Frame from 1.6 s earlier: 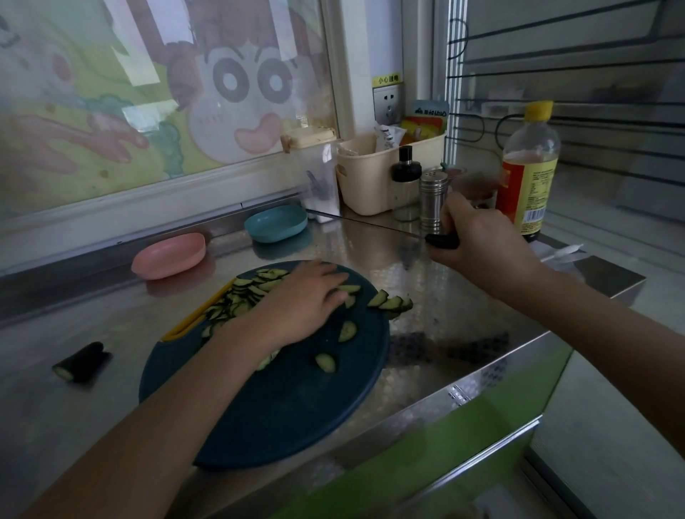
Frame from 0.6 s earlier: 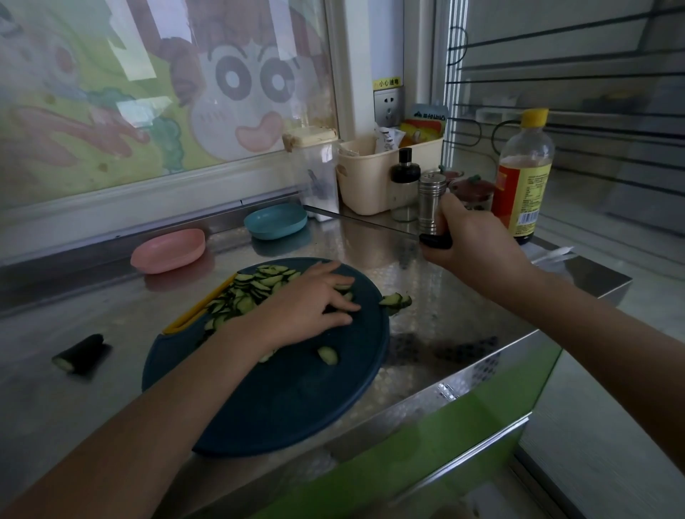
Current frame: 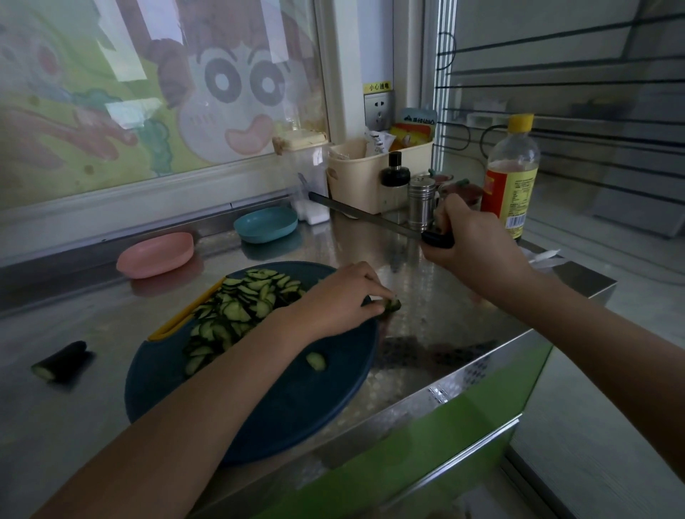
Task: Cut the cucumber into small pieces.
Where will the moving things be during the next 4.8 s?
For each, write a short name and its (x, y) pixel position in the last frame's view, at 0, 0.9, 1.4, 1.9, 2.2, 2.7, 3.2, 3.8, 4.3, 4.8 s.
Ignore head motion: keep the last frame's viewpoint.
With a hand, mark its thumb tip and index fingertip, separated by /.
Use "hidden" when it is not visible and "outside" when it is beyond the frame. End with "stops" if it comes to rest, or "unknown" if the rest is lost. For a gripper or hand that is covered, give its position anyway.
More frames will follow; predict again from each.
black kitchen knife: (387, 224) (378, 235) (391, 255) (399, 313) (396, 322) (382, 325) (369, 313) (372, 302) (370, 308) (376, 298)
pile of cucumber slices: (240, 310) (240, 304) (249, 323) (237, 309) stops
single cucumber slice: (316, 361) (316, 361) (316, 361) (325, 361) (329, 368) hidden hidden hidden hidden hidden
left hand: (385, 306)/(397, 292) (346, 299)/(343, 266) (318, 295)/(323, 281) (330, 358)/(337, 352) (334, 379)/(336, 358) (352, 317)/(331, 325) (356, 306)/(351, 330) (357, 312)/(353, 327) (358, 309)/(353, 325) (362, 308)/(357, 323)
right hand: (420, 245)/(443, 229) (413, 255)/(434, 240) (412, 274)/(424, 261) (408, 322)/(417, 331) (404, 335)/(412, 343) (389, 328)/(399, 338) (374, 316)/(387, 317) (380, 306)/(392, 312) (377, 310)/(389, 314) (385, 302)/(394, 309)

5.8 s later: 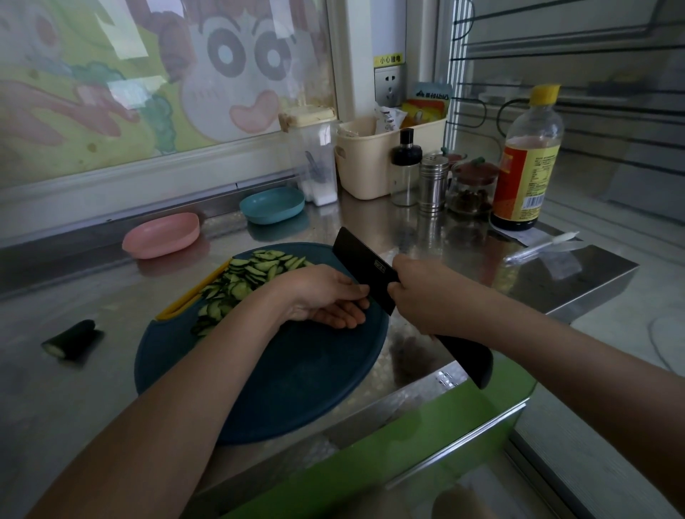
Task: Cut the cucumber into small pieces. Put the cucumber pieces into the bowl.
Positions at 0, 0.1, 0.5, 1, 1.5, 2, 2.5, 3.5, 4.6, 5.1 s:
black kitchen knife: (379, 278) (373, 278) (363, 272) (348, 243) (358, 242) (329, 257) (350, 230) (364, 220) (414, 251) (414, 251)
round blue cutting board: (268, 339) (268, 339) (268, 339) (268, 339) (268, 339) (268, 339) (268, 339) (268, 339) (262, 336) (273, 283)
pink bowl: (162, 235) (162, 235) (162, 235) (162, 235) (162, 235) (162, 235) (162, 235) (155, 232) (144, 236) (149, 234)
pile of cucumber slices: (244, 284) (244, 284) (244, 284) (276, 303) (271, 297) (271, 297) (271, 297) (271, 297) (253, 296) (264, 249)
left hand: (370, 288)/(366, 305) (369, 289)/(365, 306) (364, 295)/(359, 309) (279, 278)/(287, 286) (341, 303)/(347, 294) (288, 286)/(261, 305) (249, 282)/(241, 292) (185, 257)/(184, 252) (167, 305)/(162, 310) (113, 257)/(129, 241)
right hand: (389, 283)/(399, 285) (386, 286)/(396, 290) (376, 282)/(381, 284) (368, 260)/(379, 238) (382, 261)/(393, 241) (369, 257)/(378, 237) (366, 252)/(395, 229) (377, 234)/(392, 223) (346, 251)/(362, 257) (355, 223)/(350, 232)

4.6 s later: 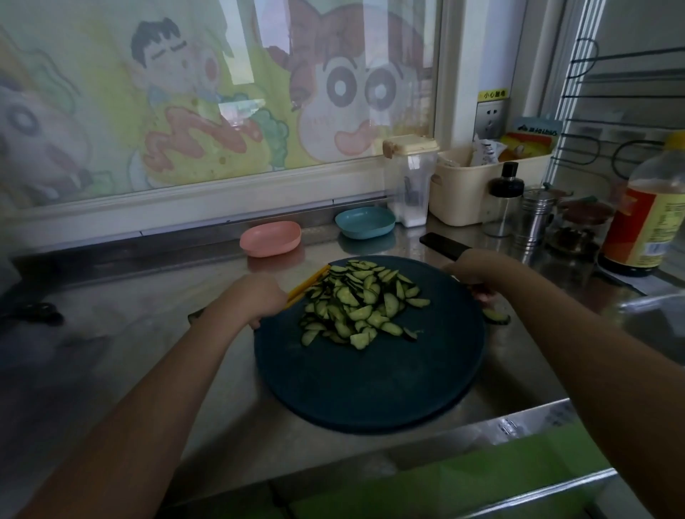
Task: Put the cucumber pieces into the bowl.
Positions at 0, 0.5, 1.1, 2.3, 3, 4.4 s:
round blue cutting board: (370, 340) (382, 295) (402, 218) (397, 245) (375, 248) (366, 252)
pink bowl: (271, 239) (271, 237) (288, 246) (372, 348) stops
pile of cucumber slices: (358, 303) (370, 262) (400, 192) (383, 216) (365, 222) (354, 237)
left hand: (280, 299)/(273, 304) (241, 253)/(251, 241) (267, 255)/(273, 252) (294, 228)/(326, 231) (295, 236)/(322, 233) (294, 252)/(318, 245)
right hand: (444, 274)/(458, 282) (456, 248)/(449, 256) (489, 209)/(479, 210) (482, 212)/(472, 220) (336, 202)/(358, 192) (340, 267)/(375, 232)

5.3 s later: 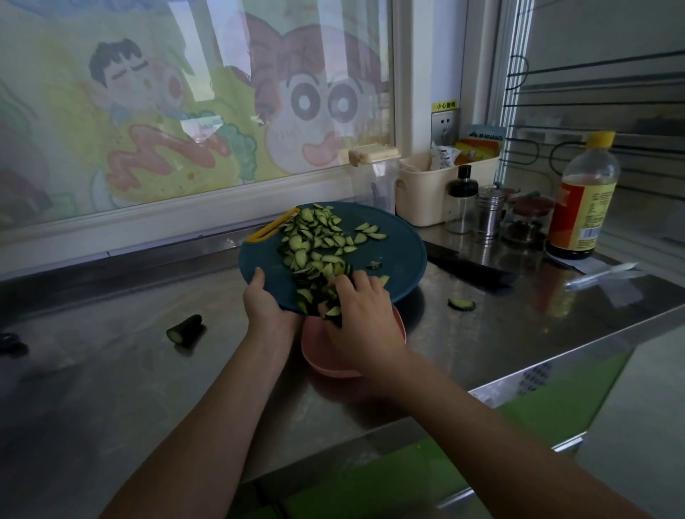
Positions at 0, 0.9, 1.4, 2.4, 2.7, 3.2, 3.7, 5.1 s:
round blue cutting board: (333, 258) (323, 253) (331, 247) (337, 245) (332, 250) (339, 250) (347, 255) (345, 247)
pile of cucumber slices: (322, 257) (312, 253) (312, 247) (314, 244) (312, 249) (320, 251) (328, 256) (321, 261)
left hand: (266, 265)/(291, 257) (262, 261)/(281, 253) (256, 258)/(281, 247) (256, 255)/(281, 244) (254, 259)/(278, 250) (262, 259)/(286, 251) (274, 260)/(294, 251) (271, 255)/(290, 248)
right hand: (322, 307)/(330, 281) (355, 317)/(346, 294) (351, 217)/(350, 205) (339, 230)/(352, 229) (334, 261)/(349, 252) (328, 297)/(346, 285) (332, 194)/(340, 181) (332, 260)/(342, 250)

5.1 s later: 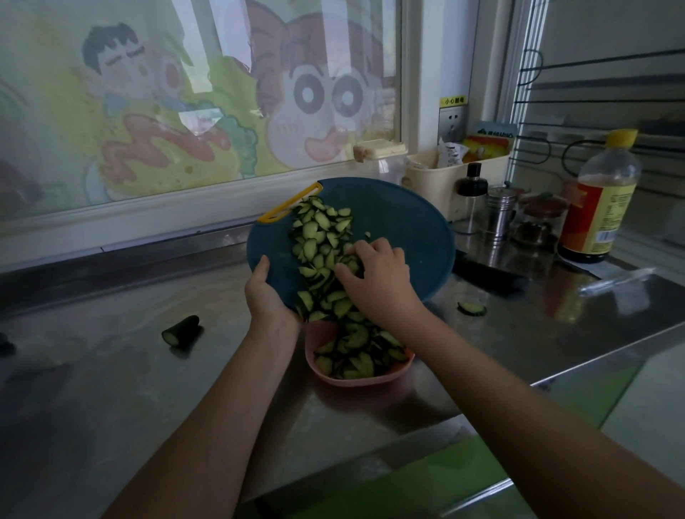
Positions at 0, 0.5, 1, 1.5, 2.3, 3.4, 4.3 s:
round blue cutting board: (351, 247) (357, 252) (352, 252) (368, 251) (356, 252) (344, 246) (341, 228)
pile of cucumber slices: (326, 262) (337, 284) (336, 283) (355, 308) (350, 328) (338, 344) (357, 343)
left hand: (273, 255)/(293, 248) (280, 257)/(298, 250) (280, 258)/(307, 253) (292, 249)/(316, 244) (281, 256)/(300, 241) (277, 253)/(297, 245) (282, 256)/(292, 238)
right hand: (338, 261)/(348, 250) (340, 295)/(356, 282) (320, 307)/(340, 278) (300, 198)/(312, 184) (295, 271)/(300, 254) (323, 320)/(324, 301) (375, 180)/(353, 163)

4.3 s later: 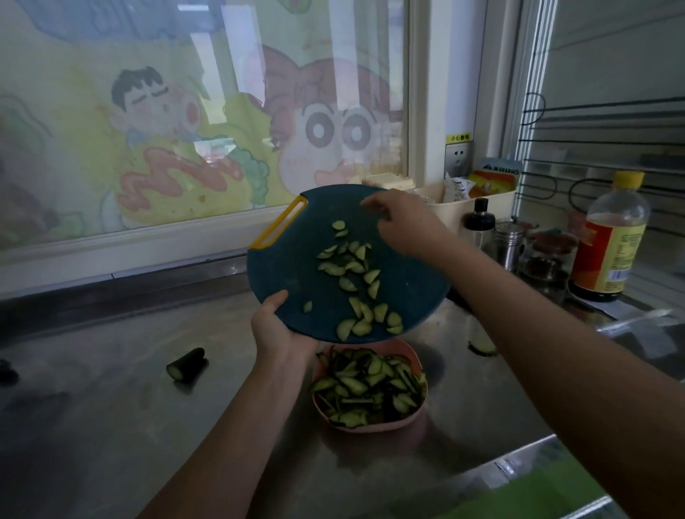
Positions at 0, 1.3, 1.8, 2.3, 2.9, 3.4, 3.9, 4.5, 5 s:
round blue cutting board: (350, 263) (361, 272) (362, 267) (360, 270) (366, 273) (355, 267) (359, 269) (350, 264) (335, 251)
left hand: (291, 290)/(302, 272) (302, 298)/(312, 282) (304, 295)/(311, 275) (300, 297)/(311, 277) (309, 300)/(318, 281) (298, 298)/(307, 282) (303, 299)/(311, 278) (297, 298)/(306, 283) (284, 290)/(285, 268)
right hand: (385, 217)/(363, 200) (306, 318)/(316, 302) (363, 240)/(354, 232) (314, 281)/(326, 271) (392, 272)/(378, 266) (358, 321)/(335, 303) (350, 283)/(345, 277) (319, 337)/(326, 332) (371, 325)/(351, 303)

